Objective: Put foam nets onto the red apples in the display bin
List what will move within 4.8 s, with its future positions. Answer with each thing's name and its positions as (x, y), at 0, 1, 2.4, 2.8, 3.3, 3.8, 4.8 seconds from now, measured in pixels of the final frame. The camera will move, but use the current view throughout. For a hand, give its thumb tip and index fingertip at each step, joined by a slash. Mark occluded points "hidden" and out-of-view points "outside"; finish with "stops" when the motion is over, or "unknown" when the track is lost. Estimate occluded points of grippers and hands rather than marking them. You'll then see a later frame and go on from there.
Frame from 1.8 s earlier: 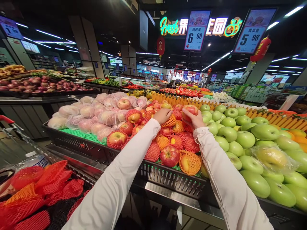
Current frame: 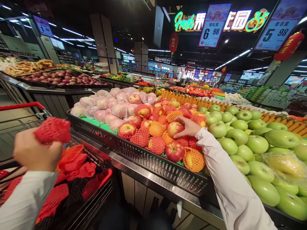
red apple: (175, 129) (173, 128) (171, 129) (171, 129) (171, 129) (171, 129) (169, 126)
red foam net: (53, 131) (168, 101) (174, 112) (175, 115) (175, 123) (176, 123) (172, 125)
left hand: (70, 130)/(60, 119) (165, 107)/(169, 100) (173, 107)/(175, 97) (174, 115)/(177, 108) (169, 121)/(169, 119) (165, 125)/(167, 124) (167, 130)/(169, 126)
right hand: (174, 137)/(173, 123) (175, 138)/(171, 123) (183, 106)/(175, 113) (180, 109)/(179, 110) (178, 121)/(178, 120) (184, 123)/(180, 121) (175, 117)/(176, 123)

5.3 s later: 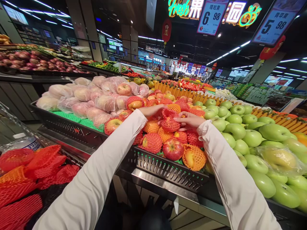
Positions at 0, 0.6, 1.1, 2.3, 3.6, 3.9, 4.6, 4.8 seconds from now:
red apple: (170, 122) (169, 121) (168, 122) (168, 110) (183, 106) (181, 110) (182, 105) (181, 104)
red foam net: (170, 121) (169, 120) (168, 122) (168, 111) (182, 107) (180, 112) (181, 108) (179, 106)
left hand: (170, 108)/(167, 119) (169, 119)/(168, 116) (166, 126)/(172, 122) (171, 111)/(172, 105) (167, 95)/(165, 92) (184, 123)/(188, 96) (183, 120)/(181, 92) (183, 116)/(179, 94)
right hand: (172, 120)/(180, 118) (176, 115)/(181, 113) (175, 112)/(179, 115) unknown

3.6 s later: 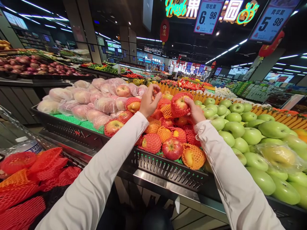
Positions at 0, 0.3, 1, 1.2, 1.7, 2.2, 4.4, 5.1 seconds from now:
red apple: (180, 105) (178, 110) (179, 105) (177, 104) (145, 87) (153, 104) (154, 109) (154, 109)
red foam net: (179, 107) (177, 112) (178, 107) (176, 106) (144, 88) (153, 105) (154, 110) (154, 110)
left hand: (165, 95)/(163, 93) (182, 123)/(185, 96) (182, 119)/(179, 92) (181, 116)/(177, 94) (153, 95)/(138, 82) (159, 105)/(146, 103) unknown
right hand: (183, 98)/(181, 103) (182, 99)/(179, 108) (182, 99)/(179, 102) (182, 98)/(177, 102) (184, 96)/(182, 102) (185, 96)/(182, 101) (185, 99)/(185, 107) (185, 101)/(193, 95)

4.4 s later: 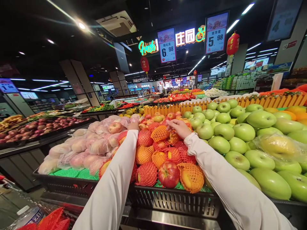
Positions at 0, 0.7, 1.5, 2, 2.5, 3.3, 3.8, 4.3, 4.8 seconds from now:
red apple: (171, 118) (174, 119) (161, 145) (164, 143) (164, 142) (163, 145) (161, 148) stops
right hand: (164, 121)/(168, 127) (164, 123)/(171, 115) (158, 148)/(162, 142) (165, 138)/(162, 138) (162, 148)/(165, 136) (162, 153)/(161, 140) (161, 135)/(164, 134) (167, 126)/(169, 125) (164, 131)/(168, 128)

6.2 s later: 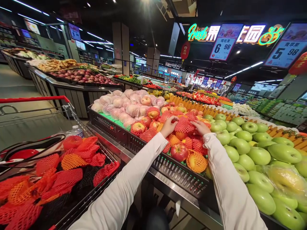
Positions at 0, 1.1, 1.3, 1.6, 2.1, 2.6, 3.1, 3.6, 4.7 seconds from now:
red apple: (181, 134) (183, 133) (183, 133) (183, 129) (184, 124) (185, 125) (184, 124) (183, 125) (188, 130)
red foam net: (185, 124) (183, 132) (183, 132) (183, 128) (184, 124) (183, 125) (183, 125) (183, 125) (188, 131)
left hand: (177, 123)/(179, 121) (180, 126)/(183, 126) (178, 124)/(181, 124) (177, 121)/(178, 121) (180, 121)/(177, 116) (179, 119)/(177, 118) (186, 136)/(184, 120) (185, 134)/(184, 118) (182, 132)/(185, 128)
right hand: (188, 124)/(191, 125) (186, 141)/(179, 131) (184, 138)/(179, 128) (183, 136)/(180, 117) (184, 129)/(185, 112) (183, 132)/(182, 117) (182, 125)/(181, 117) (180, 135)/(181, 116) (183, 131)/(188, 125)

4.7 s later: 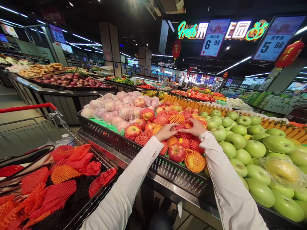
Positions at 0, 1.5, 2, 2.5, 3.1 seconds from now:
red foam net: hidden hidden outside (71, 162) hidden
right hand: (179, 131)/(185, 124) (185, 123)/(188, 120) (185, 123)/(186, 121) (186, 121)/(187, 120) (187, 121)/(182, 117)

